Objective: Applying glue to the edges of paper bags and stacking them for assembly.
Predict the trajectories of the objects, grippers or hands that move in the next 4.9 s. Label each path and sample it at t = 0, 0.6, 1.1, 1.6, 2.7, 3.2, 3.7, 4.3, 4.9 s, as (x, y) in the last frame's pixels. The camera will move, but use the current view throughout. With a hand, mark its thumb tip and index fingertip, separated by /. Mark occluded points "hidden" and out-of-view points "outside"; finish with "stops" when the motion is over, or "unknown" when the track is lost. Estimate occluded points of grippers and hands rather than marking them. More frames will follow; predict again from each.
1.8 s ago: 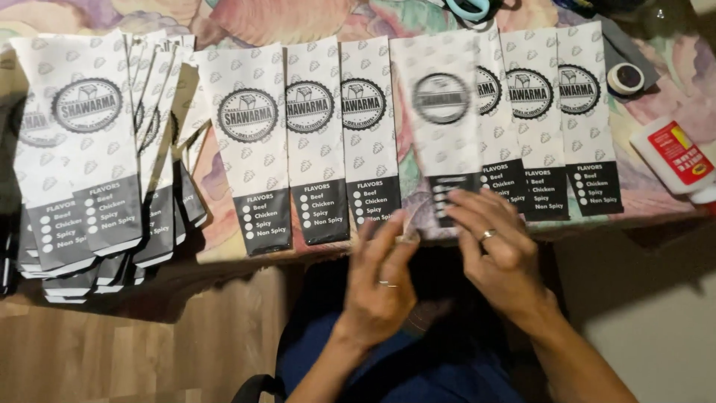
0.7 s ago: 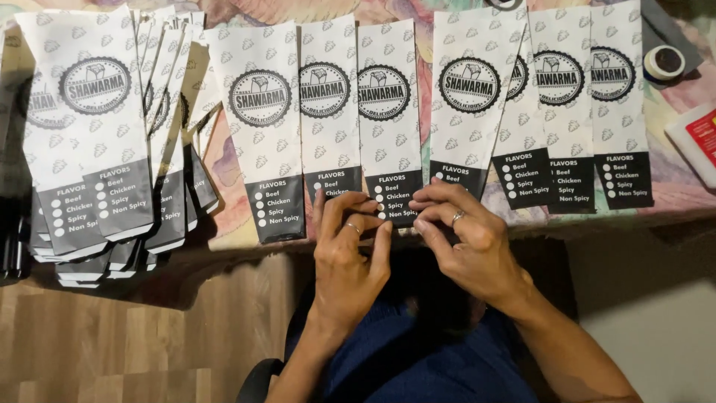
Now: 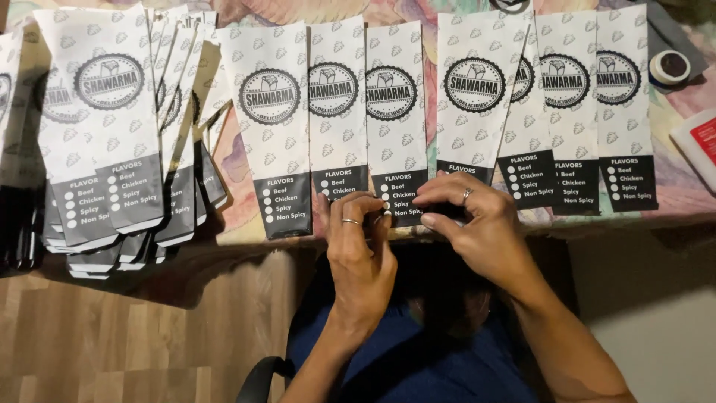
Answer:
left hand: (383, 214)/(380, 208) (368, 224)/(381, 214) (341, 229)/(333, 214) (336, 221)/(327, 224) (319, 227)/(320, 219) (280, 237)/(271, 226) (270, 231)/(268, 234) (270, 223)/(258, 218) (270, 224)/(247, 204)
right hand: (420, 214)/(415, 202) (426, 209)/(413, 192) (359, 229)/(354, 214) (362, 217)/(369, 222) (358, 214)/(351, 205) (302, 234)/(296, 225) (299, 223)/(303, 225) (298, 220)/(293, 208) (312, 219)/(299, 206)

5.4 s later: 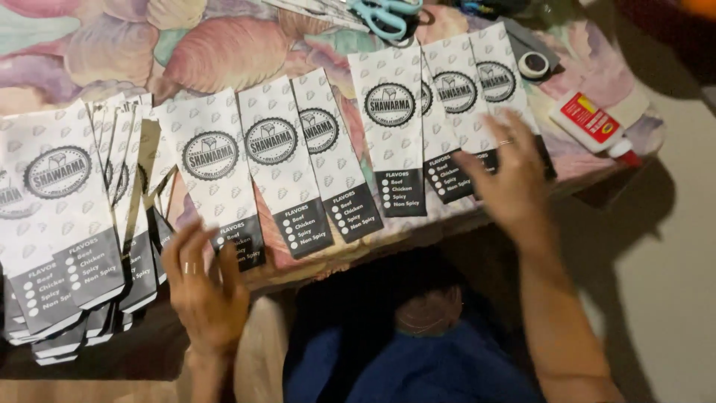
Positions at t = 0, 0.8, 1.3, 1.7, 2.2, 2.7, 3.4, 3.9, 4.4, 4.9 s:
shawarma paper bag: (393, 130) (374, 135) hidden hidden hidden hidden hidden hidden hidden hidden
shawarma paper bag: (217, 177) (313, 149) hidden hidden hidden hidden hidden hidden hidden hidden
stack of shawarma paper bags: hidden (353, 138) (348, 139) (357, 139) (357, 139) (357, 139) (352, 125) (326, 146) (343, 153) (356, 160)
left hand: (227, 242)/(217, 226) (355, 165)/(300, 146) (336, 163)/(306, 142) (419, 289)/(414, 279) (418, 299)/(417, 287) (435, 292)/(416, 290) (369, 174)/(335, 162) (342, 153)/(325, 153) (343, 159)/(316, 149) (302, 195)/(234, 130)
right hand: (457, 154)/(483, 116) (375, 183)/(397, 126) (375, 157)/(375, 105) (435, 288)/(423, 276) (437, 298)/(448, 292) (467, 240)/(464, 242) (375, 165)/(396, 131) (388, 161)/(392, 128) (420, 171)/(411, 109) (427, 161)/(438, 119)

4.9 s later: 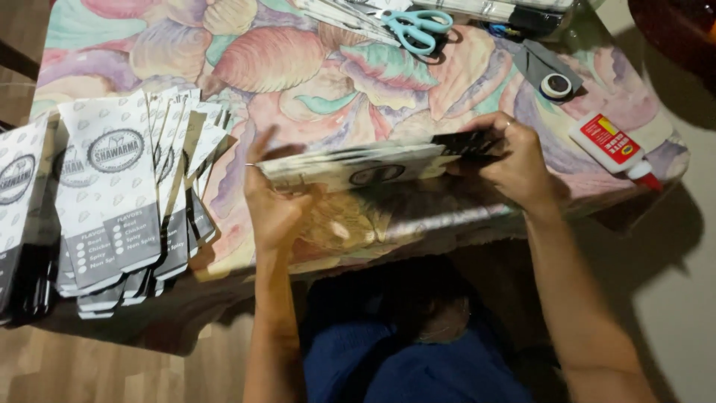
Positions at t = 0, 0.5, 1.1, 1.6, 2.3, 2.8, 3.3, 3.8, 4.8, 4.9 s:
left hand: (326, 190)/(271, 125) (339, 175)/(289, 121) (345, 182)/(299, 136) (348, 181)/(302, 139) (337, 186)/(294, 143) (337, 189)/(296, 147) (350, 182)/(303, 133) (351, 183)/(305, 137) (342, 178)/(306, 134) (341, 177)/(306, 135)
right hand: (446, 168)/(459, 129) (486, 135)/(501, 123) (502, 143)/(516, 135) (527, 136)/(528, 109) (519, 125)/(526, 120) (508, 135)/(522, 121) (550, 136)/(512, 103) (484, 141)/(483, 126) (487, 147)/(483, 144) (487, 147)/(485, 146)

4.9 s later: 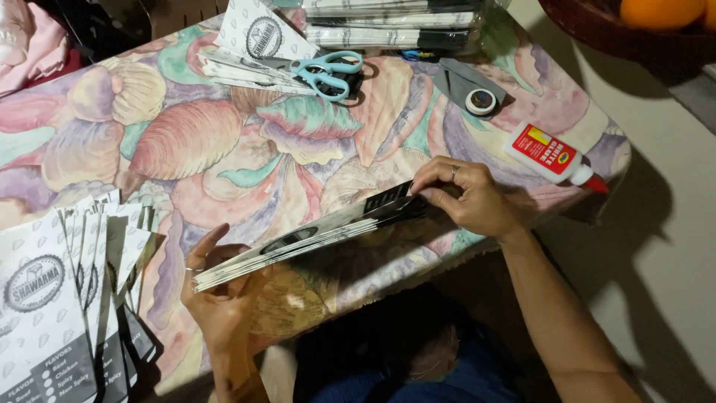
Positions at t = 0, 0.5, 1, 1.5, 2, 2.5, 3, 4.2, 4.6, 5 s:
stack of shawarma paper bags: (310, 237) (310, 235) (311, 235) (308, 235) (310, 253) (314, 256) (386, 377) (360, 393) outside (357, 399)
left hand: (270, 261)/(223, 227) (270, 263)/(223, 227) (268, 263)/(223, 227) (269, 262)/(227, 228) (271, 282)/(222, 241) (278, 279)/(239, 246) (259, 343)/(288, 323) outside outside/(390, 401) (367, 386)/(353, 387)
right hand: (416, 192)/(412, 194) (415, 191)/(410, 183) (426, 205)/(424, 202) (437, 203)/(422, 173) (417, 226)/(400, 186) (423, 226)/(418, 209) (482, 333)/(472, 285) outside/(426, 370) outside outside/(368, 348)

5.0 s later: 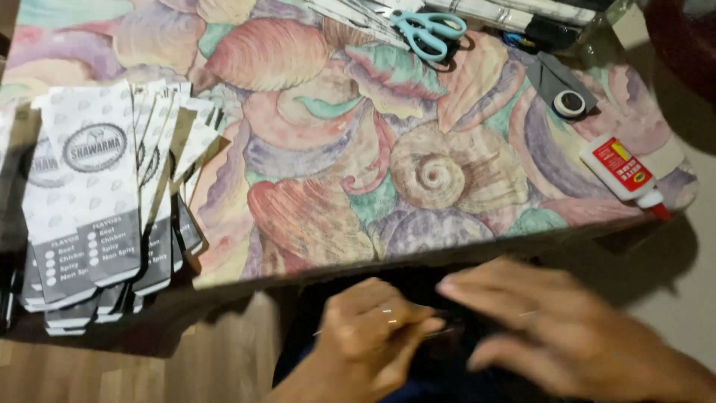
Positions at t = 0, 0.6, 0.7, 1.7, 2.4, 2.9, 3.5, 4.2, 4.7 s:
stack of shawarma paper bags: (431, 332) (396, 250) (384, 229) (541, 41) outside outside (378, 5) (371, 3) outside
light blue scissors: (414, 27) (414, 27) (414, 27) (414, 27) (367, 23) (282, 63) (285, 60) (297, 63) (299, 65)
left hand: (442, 323)/(428, 320) (307, 291)/(285, 219) (312, 252)/(266, 200) (401, 78)/(390, 71) (356, 63)/(345, 48) (282, 103)/(264, 92) (285, 99)/(266, 88) (292, 103)/(273, 88) (296, 102)/(276, 91)
right hand: (474, 363)/(448, 290) (544, 221)/(549, 205) (496, 213)/(495, 201) (584, 106)/(607, 91) (517, 37)/(531, 15) (421, 11)/outside (406, 51)/(424, 4) (353, 40)/outside (344, 41)/outside

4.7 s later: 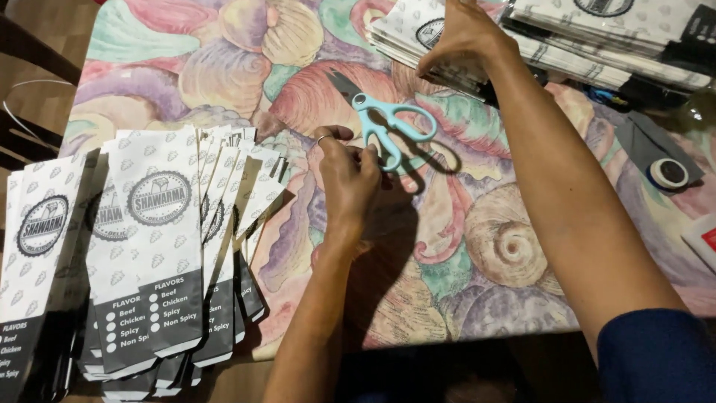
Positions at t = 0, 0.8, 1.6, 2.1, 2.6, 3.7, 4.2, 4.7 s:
stack of shawarma paper bags: (431, 37) (434, 38) (441, 50) stops
light blue scissors: (378, 112) (379, 114) (392, 89) (456, 50) (466, 56) stops
left hand: (368, 149)/(350, 138) (367, 147)/(349, 140) (399, 146)/(378, 140) (404, 142)/(376, 127) (377, 137)/(361, 116) (466, 386)/(453, 356) (456, 377)/(447, 370) (146, 288)/(150, 244)
right hand: (415, 79)/outside (416, 79)/outside (366, 121)/(397, 76) (453, 32)/outside (461, 79)/(471, 60) (479, 388)/(490, 377) (508, 374)/(507, 381) (505, 392)/(495, 376)

